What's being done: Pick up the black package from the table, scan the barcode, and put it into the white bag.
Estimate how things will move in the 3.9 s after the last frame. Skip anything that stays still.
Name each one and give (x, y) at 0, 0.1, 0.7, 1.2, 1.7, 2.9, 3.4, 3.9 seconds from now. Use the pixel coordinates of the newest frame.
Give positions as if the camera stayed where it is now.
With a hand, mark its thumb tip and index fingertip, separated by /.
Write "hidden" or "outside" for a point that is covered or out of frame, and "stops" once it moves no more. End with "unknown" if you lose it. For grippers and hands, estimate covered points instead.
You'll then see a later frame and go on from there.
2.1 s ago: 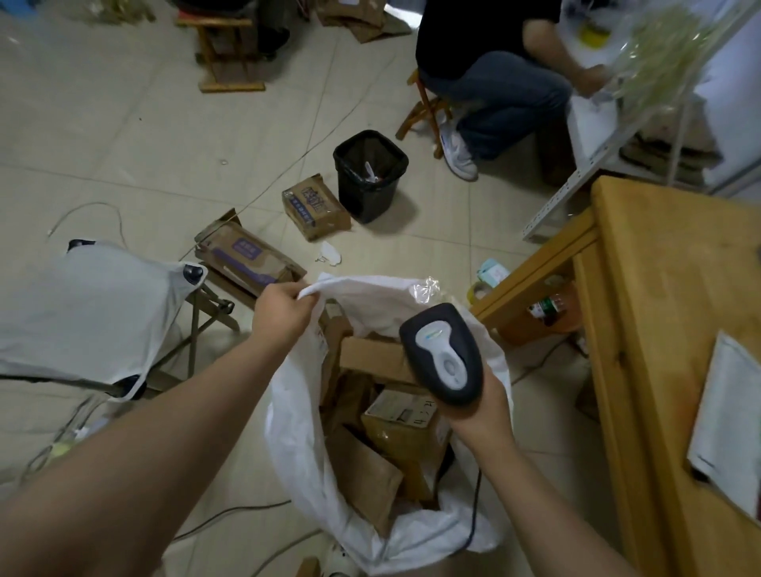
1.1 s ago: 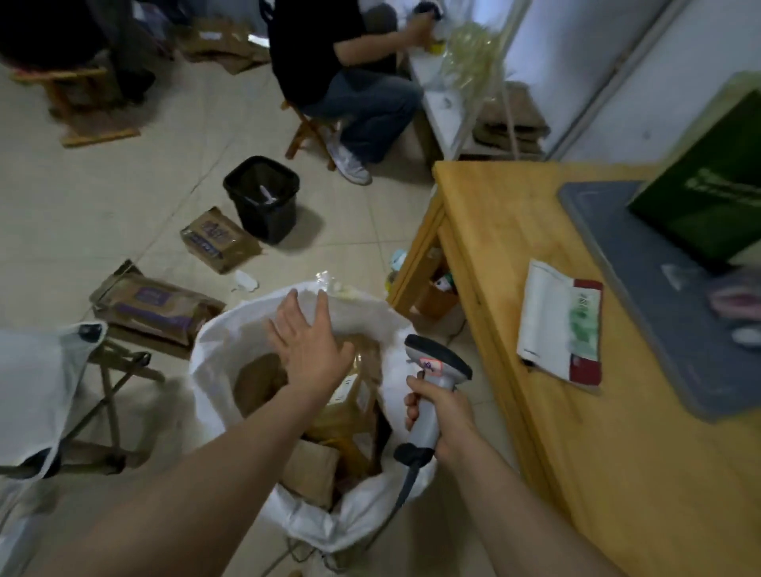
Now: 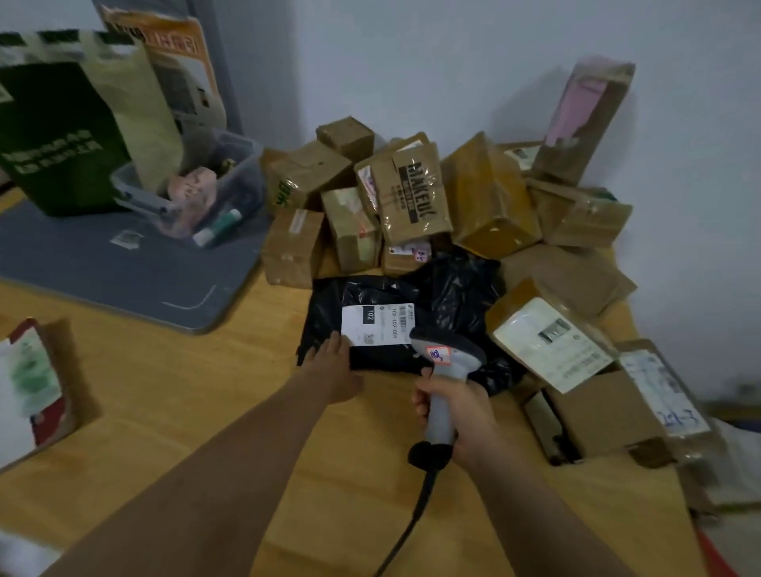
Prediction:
handheld barcode scanner: (445, 371) (451, 374) (390, 429) (356, 428) (336, 423) (245, 432) outside (92, 475)
black plastic package with rectangular label: (366, 324) (363, 329) (306, 422) (304, 430) (299, 431) (177, 482) outside outside
left hand: (358, 375)/(346, 329) (357, 384)/(338, 338) (292, 463)/(299, 433) (271, 437)/(271, 410) (248, 412)/(249, 395) (128, 466)/(133, 477) outside outside
right hand: (412, 388)/(415, 386) (422, 392)/(423, 389) (363, 437)/(367, 447) (326, 464)/(331, 465) (313, 461)/(315, 467) (225, 471)/(236, 453) outside (50, 524)/(42, 549)

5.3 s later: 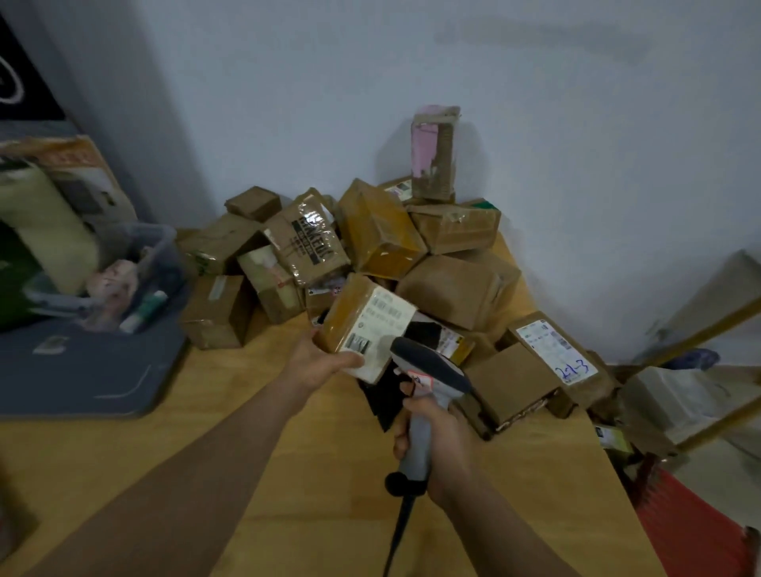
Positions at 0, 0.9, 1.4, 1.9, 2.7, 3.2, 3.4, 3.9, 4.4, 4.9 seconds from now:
handheld barcode scanner: (427, 390) (106, 430) outside outside (241, 441) (431, 390) (427, 394) (298, 458) (268, 481) (198, 480)
small cardboard box with large pale label: (365, 327) (67, 403) outside outside hidden hidden hidden hidden outside outside
black plastic package with octagonal label: (392, 383) (392, 383) (392, 383) (392, 383) (392, 383) (355, 338) (321, 350) (198, 481) (174, 490) (175, 510)
left hand: (368, 362)/(335, 334) (85, 442)/(62, 441) outside outside (183, 464)/(150, 428) (392, 389)/(349, 334) (322, 370)/(319, 369) (153, 530)/(99, 531) (214, 534)/(216, 493) (180, 526)/(184, 482)
right hand: (402, 408)/(401, 414) (70, 488)/(74, 502) outside outside (203, 485)/(207, 479) (394, 413)/(401, 407) (397, 416)/(400, 410) (280, 503)/(282, 497) (249, 534)/(252, 526) (192, 535)/(197, 530)

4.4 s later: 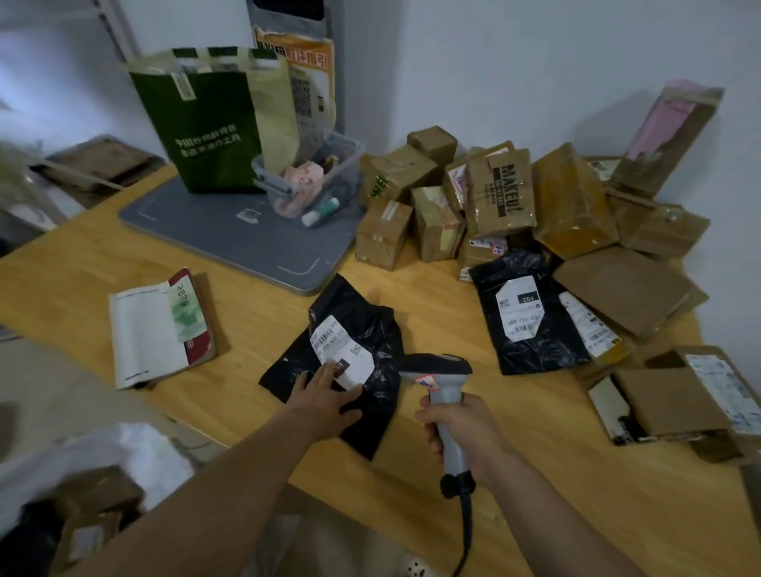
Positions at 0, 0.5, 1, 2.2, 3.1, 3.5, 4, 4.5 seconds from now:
handheld barcode scanner: (440, 387) (393, 361) (380, 340) (366, 330) (45, 480) (267, 386) (550, 370) (598, 385)
black plastic package with octagonal label: (340, 363) (335, 379) (340, 379) (330, 372) outside outside hidden hidden
left hand: (362, 410)/(362, 380) (336, 392)/(340, 361) (284, 368)/(283, 364) (271, 370)/(271, 379) outside (198, 435)/(182, 402) (472, 382)/(475, 344) (496, 411)/(490, 371)
right hand: (416, 420)/(419, 415) (379, 399)/(386, 398) (371, 377)/(378, 377) (354, 364)/(361, 367) (43, 534)/(51, 532) (245, 429)/(254, 429) (513, 394)/(519, 398) (566, 401)/(574, 410)

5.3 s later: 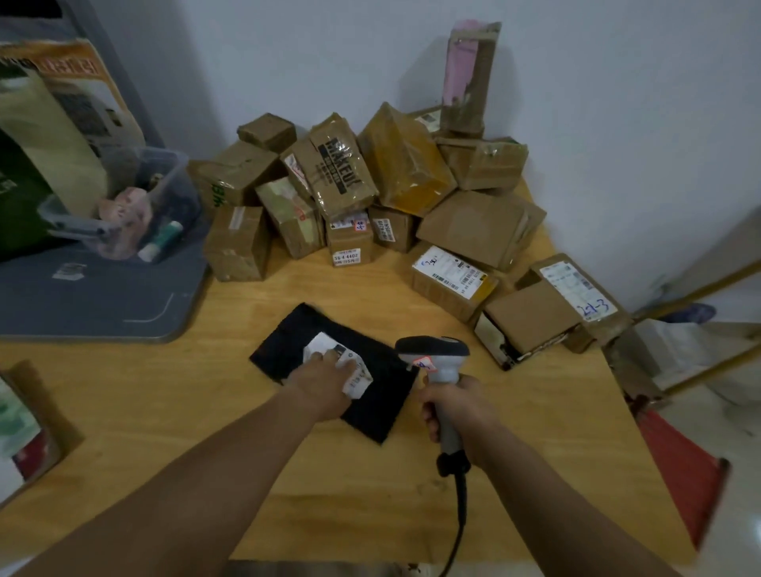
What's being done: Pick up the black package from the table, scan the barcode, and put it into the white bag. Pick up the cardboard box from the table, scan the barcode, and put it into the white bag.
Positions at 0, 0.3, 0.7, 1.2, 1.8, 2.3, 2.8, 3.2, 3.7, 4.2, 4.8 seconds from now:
handheld barcode scanner: (438, 368) (428, 369) (418, 373) (394, 386) (374, 386) (372, 381) (382, 370) (333, 373) (10, 549) outside (295, 349)
black plastic package with octagonal label: (334, 370) (318, 405) (334, 422) (356, 429) (354, 430) (354, 431) (355, 430) (324, 429) outside outside hidden
left hand: (343, 394)/(352, 357) (327, 404)/(328, 395) (353, 413)/(334, 371) (341, 431)/(333, 381) (340, 436)/(328, 383) (340, 435)/(327, 386) (315, 400)/(297, 403) (291, 413)/(290, 427) outside outside (242, 374)/(234, 346)
right hand: (417, 399)/(424, 402) (412, 400)/(415, 400) (402, 407)/(407, 406) (371, 409)/(382, 422) (354, 411)/(371, 421) (352, 404)/(370, 412) (360, 391)/(372, 403) (312, 396)/(328, 409) outside outside (269, 382)/(278, 391)

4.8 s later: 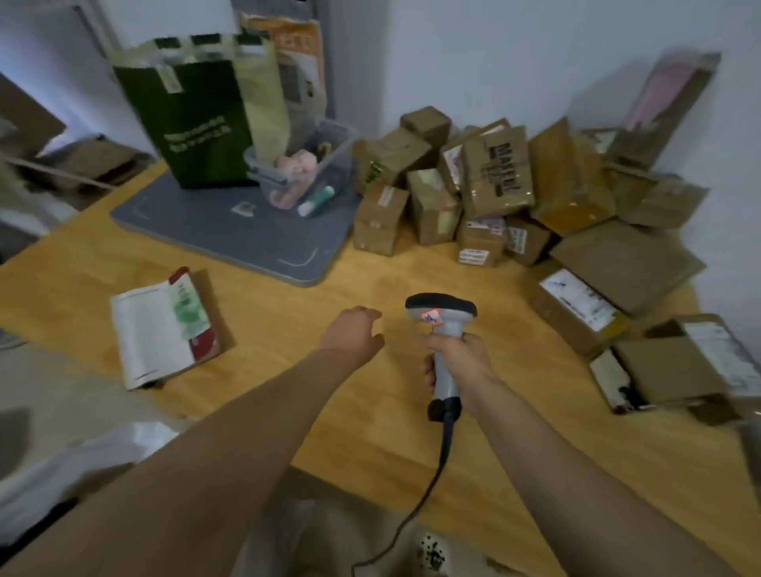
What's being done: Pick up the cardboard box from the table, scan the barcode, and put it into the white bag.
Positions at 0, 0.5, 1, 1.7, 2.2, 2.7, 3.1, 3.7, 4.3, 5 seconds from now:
handheld barcode scanner: (444, 325) (570, 275) (581, 289) (531, 348) (493, 350) (477, 308) (464, 295) (462, 298) (351, 328) (104, 451)
cardboard box with black lettering: (497, 171) (507, 163) (501, 226) (435, 321) (392, 329) (404, 336) (400, 336) (400, 336) (292, 360) outside
left hand: (379, 332)/(375, 306) (537, 196)/(461, 178) (502, 227)/(466, 236) (462, 335)/(397, 298) (382, 343)/(361, 325) (408, 353)/(368, 300) (406, 356)/(379, 305) (403, 356)/(379, 319) (292, 386)/(273, 368) outside
right hand: (414, 345)/(420, 355) (538, 285)/(545, 293) (553, 299)/(560, 309) (501, 361)/(508, 371) (467, 370)/(471, 377) (453, 335)/(461, 341) (437, 323)/(448, 329) (432, 321)/(445, 330) (324, 346)/(336, 353) (73, 496)/(95, 487)

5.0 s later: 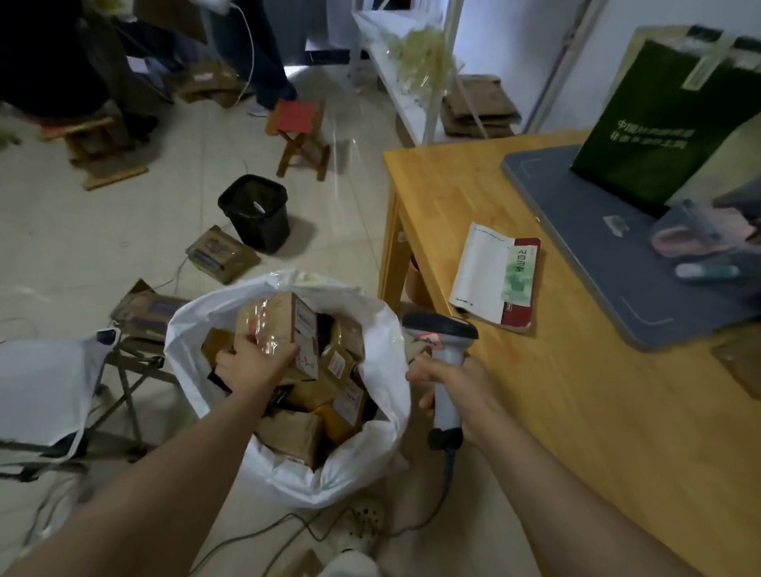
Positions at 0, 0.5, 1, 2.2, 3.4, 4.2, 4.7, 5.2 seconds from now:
handheld barcode scanner: (444, 346) (567, 347) outside outside outside outside outside (556, 376)
cardboard box wrapped in yellow tape: outside outside outside outside (735, 504) (733, 503) (750, 511) (449, 365)
left hand: (301, 343)/(246, 337) (464, 325)/(441, 284) outside outside (751, 556)/(749, 450) (746, 553)/(734, 448) (742, 498)/(723, 489) (435, 386)/(419, 370)
right hand: (412, 357)/(417, 361) (524, 345)/(526, 355) outside outside outside outside outside (522, 400)/(535, 404)

